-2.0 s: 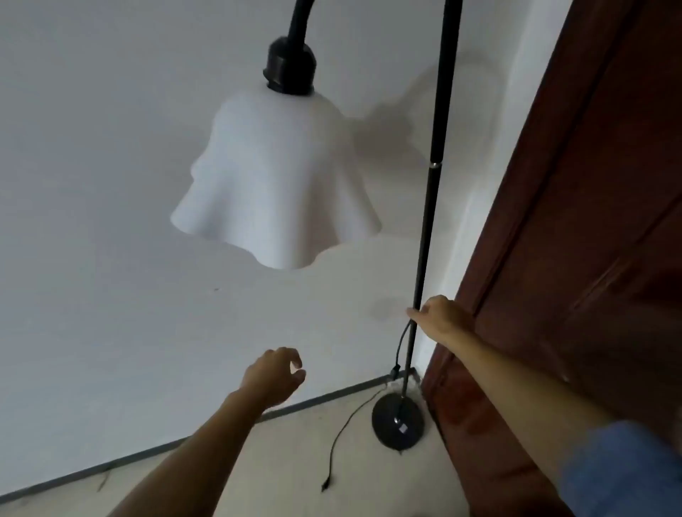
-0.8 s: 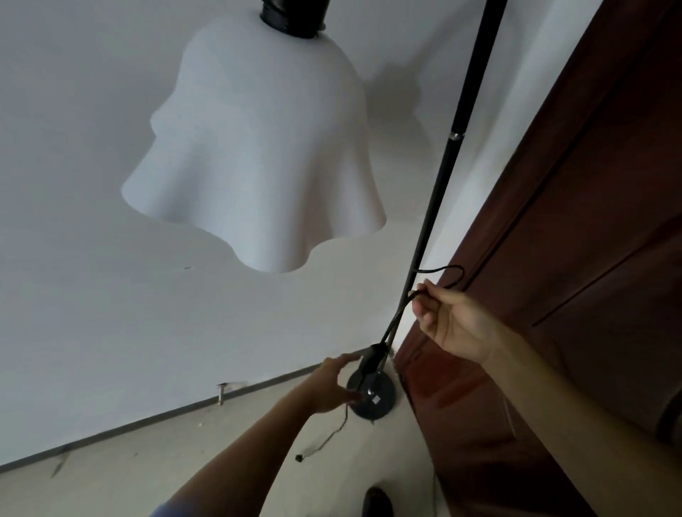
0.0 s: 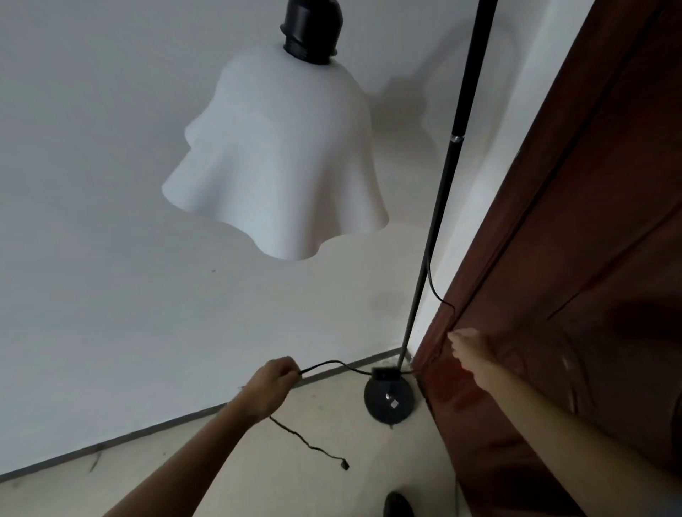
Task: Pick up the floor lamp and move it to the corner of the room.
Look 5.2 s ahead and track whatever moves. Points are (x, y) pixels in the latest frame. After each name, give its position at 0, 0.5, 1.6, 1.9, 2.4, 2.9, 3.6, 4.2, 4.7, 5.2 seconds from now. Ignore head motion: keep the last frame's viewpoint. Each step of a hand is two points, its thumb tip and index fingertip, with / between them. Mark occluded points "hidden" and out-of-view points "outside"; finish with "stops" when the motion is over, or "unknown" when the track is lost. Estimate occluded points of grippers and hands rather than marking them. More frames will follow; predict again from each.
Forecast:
black floor lamp with white shade: (434, 235) (434, 235) (434, 235) (423, 229) (310, 249) (0, 348) outside hidden hidden hidden
black power cord with inline switch: (330, 362) (305, 359) (333, 398) (334, 368) (304, 440) outside outside outside outside hidden
left hand: (297, 377)/(299, 386) (282, 367)/(287, 376) (299, 377)/(297, 398) (296, 381)/(299, 399) (239, 445)/(248, 464) outside outside unknown
right hand: (444, 331)/(445, 342) (316, 364)/(321, 377) (412, 297)/(423, 283) (393, 253)/(410, 274) (309, 285)/(333, 292) (33, 401)/(59, 405) outside unknown

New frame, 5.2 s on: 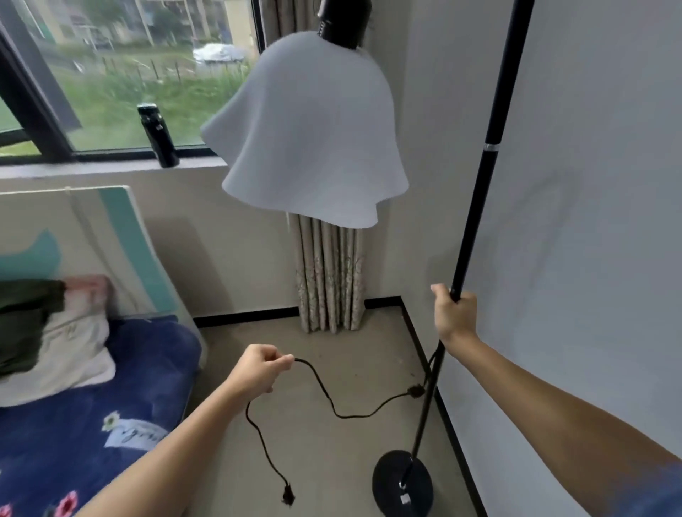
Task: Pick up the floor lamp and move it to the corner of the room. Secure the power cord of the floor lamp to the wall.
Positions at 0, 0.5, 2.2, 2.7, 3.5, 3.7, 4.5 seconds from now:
black floor lamp with white shade: (466, 250) (423, 185) (368, 276) stops
black power cord with inline switch: (331, 405) (309, 269) (348, 237) (389, 300) (404, 322) (405, 323) (426, 317)
left hand: (293, 358)/(285, 374) (291, 249)/(284, 254) (340, 239)/(336, 237) (372, 299)/(370, 297) (387, 337)/(387, 339) (389, 338)/(386, 340) (394, 320)/(392, 322)
right hand: (435, 290)/(454, 308) (380, 196)/(389, 206) (412, 239)/(416, 246) (417, 327)/(416, 330) (414, 353)/(415, 355) (421, 343)/(422, 345) (422, 323)/(419, 324)

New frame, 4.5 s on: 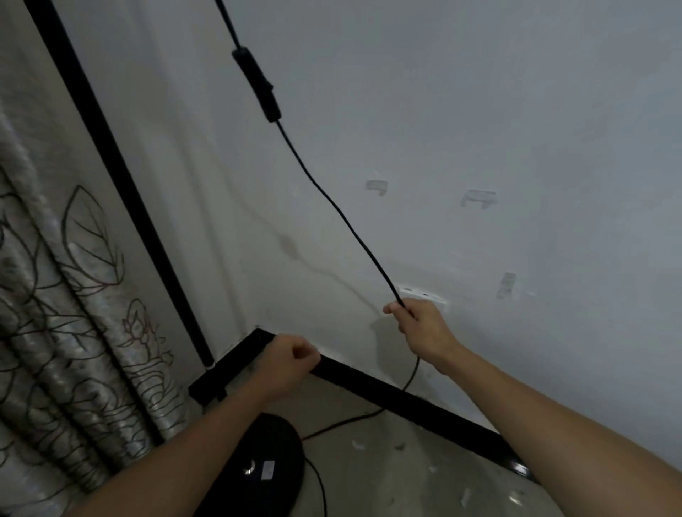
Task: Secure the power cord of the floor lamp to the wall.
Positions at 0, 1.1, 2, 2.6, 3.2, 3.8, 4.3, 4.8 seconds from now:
black power cord with inline switch: (389, 282) (365, 192) (372, 182) (390, 190) (392, 189) (399, 192) stops
left hand: (317, 356)/(318, 364) (355, 202)/(352, 199) (363, 189)/(355, 191) (360, 183)/(352, 182) (445, 204)/(442, 201) (454, 206)/(446, 208) (458, 197)/(452, 201) (459, 196)/(452, 199)
right hand: (394, 302)/(384, 313) (381, 179)/(382, 195) (381, 167)/(393, 167) (413, 230)/(416, 230) (485, 227)/(485, 235) (495, 178)/(500, 191) (487, 184)/(491, 189) (504, 224)/(508, 227)

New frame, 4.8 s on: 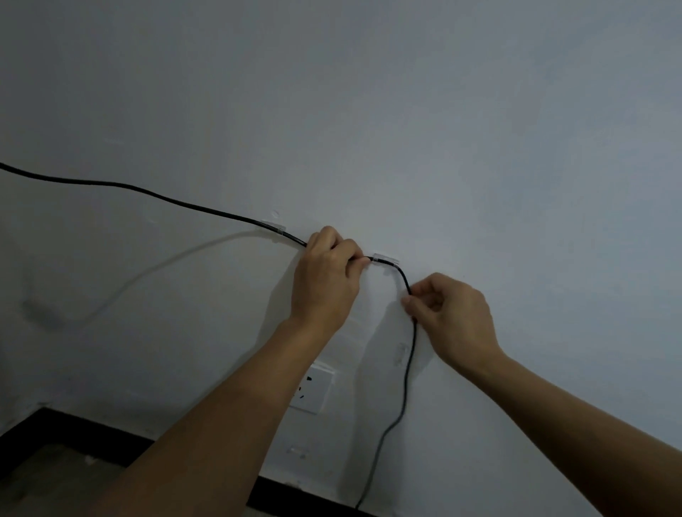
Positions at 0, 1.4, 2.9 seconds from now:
black power cord with inline switch: (302, 243) (333, 246) (338, 248)
left hand: (364, 258)/(356, 260) (419, 425)/(423, 436) (315, 367)/(302, 370)
right hand: (406, 295)/(408, 298) (400, 335)/(410, 348) (387, 354)/(389, 396)

